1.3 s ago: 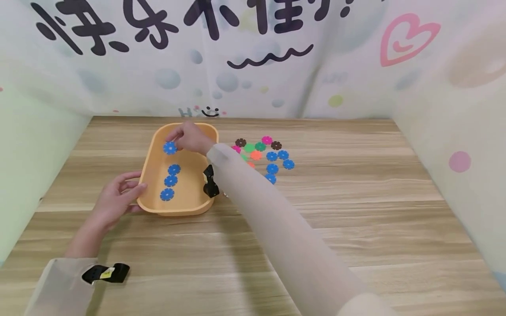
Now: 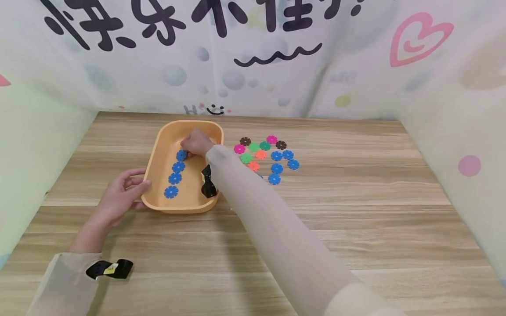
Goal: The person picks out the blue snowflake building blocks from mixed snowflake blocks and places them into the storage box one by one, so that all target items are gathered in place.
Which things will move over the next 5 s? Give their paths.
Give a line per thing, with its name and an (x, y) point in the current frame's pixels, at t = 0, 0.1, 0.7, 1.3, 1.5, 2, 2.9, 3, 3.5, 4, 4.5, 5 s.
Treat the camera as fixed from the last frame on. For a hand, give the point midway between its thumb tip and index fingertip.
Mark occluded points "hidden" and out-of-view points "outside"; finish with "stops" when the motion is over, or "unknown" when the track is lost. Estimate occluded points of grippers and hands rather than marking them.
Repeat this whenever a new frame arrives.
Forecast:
blue snowflake block: hidden hidden hidden (257, 180) (257, 180) (257, 180) (257, 180) (257, 180) (257, 180) (257, 180) (251, 172) (230, 153)
right hand: (185, 148) (186, 147) (180, 138) (200, 142) (222, 153) (258, 173) (254, 181) (255, 182) (255, 181) (255, 182) (249, 173) (228, 154)

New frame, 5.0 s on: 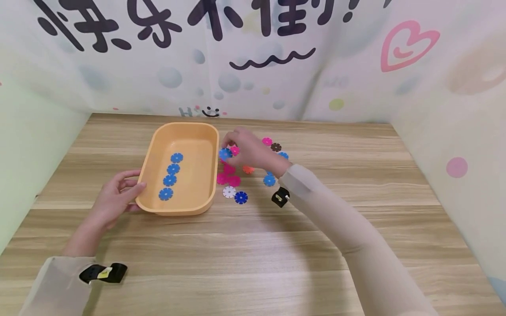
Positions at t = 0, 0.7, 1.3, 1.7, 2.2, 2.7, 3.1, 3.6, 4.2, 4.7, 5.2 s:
blue snowflake block: (225, 154) (190, 143) (180, 139) (176, 139) (175, 144) (181, 145) (179, 148) stops
right hand: (223, 156) (190, 144) (179, 140) (177, 144) (177, 148) (181, 143) (180, 144) (182, 144) (173, 126) (218, 145) (265, 166)

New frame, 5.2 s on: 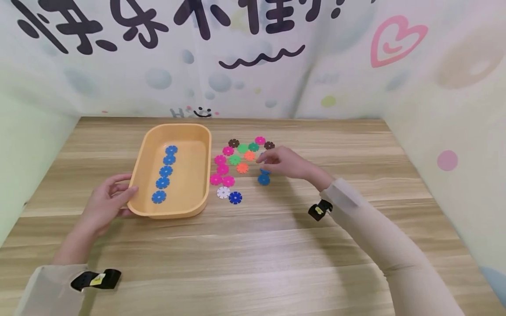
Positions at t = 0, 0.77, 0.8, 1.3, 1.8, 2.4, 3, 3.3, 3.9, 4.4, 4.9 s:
blue snowflake block: (263, 180) (263, 180) (263, 180) (264, 179) (264, 179) (263, 179) (264, 179) (259, 178) (228, 173) (203, 178) (183, 179)
right hand: (258, 165) (265, 181) (265, 181) (262, 180) (263, 180) (263, 180) (264, 176) (260, 173) (228, 169) (201, 172) (179, 174)

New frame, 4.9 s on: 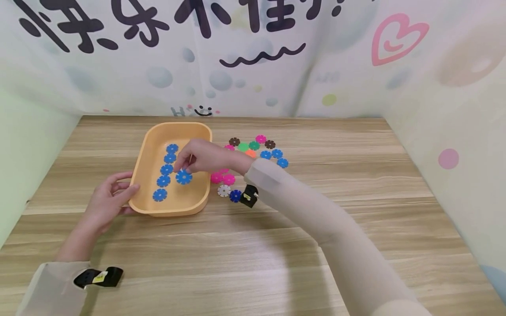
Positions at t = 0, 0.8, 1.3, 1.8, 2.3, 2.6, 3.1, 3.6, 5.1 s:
blue snowflake block: (183, 177) (168, 175) (165, 174) (175, 179) (180, 187) (181, 190) (176, 195) stops
right hand: (180, 172) (166, 168) (164, 166) (176, 173) (179, 181) (179, 183) (174, 188) (176, 186) (201, 162)

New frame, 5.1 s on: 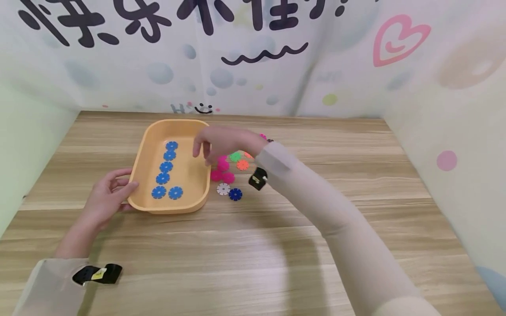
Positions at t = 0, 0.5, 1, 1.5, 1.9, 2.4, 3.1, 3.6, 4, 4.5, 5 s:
blue snowflake block: (282, 162) (282, 162) (282, 162) (282, 162) (282, 162) (282, 161) (283, 161) (278, 160) (254, 162) (210, 176) (195, 180)
right hand: (201, 160) (253, 167) (286, 164) (284, 163) (283, 163) (283, 163) (285, 161) (279, 156) (254, 158) (208, 171) (191, 174)

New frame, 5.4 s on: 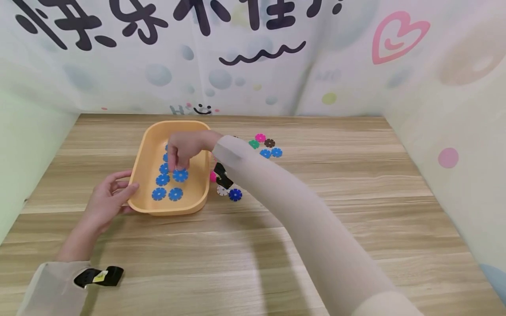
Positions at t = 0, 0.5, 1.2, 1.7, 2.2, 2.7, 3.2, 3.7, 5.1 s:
right hand: (176, 169) (170, 166) (172, 169) (174, 172) (176, 174) (173, 169) (180, 151) (238, 163) (266, 166)

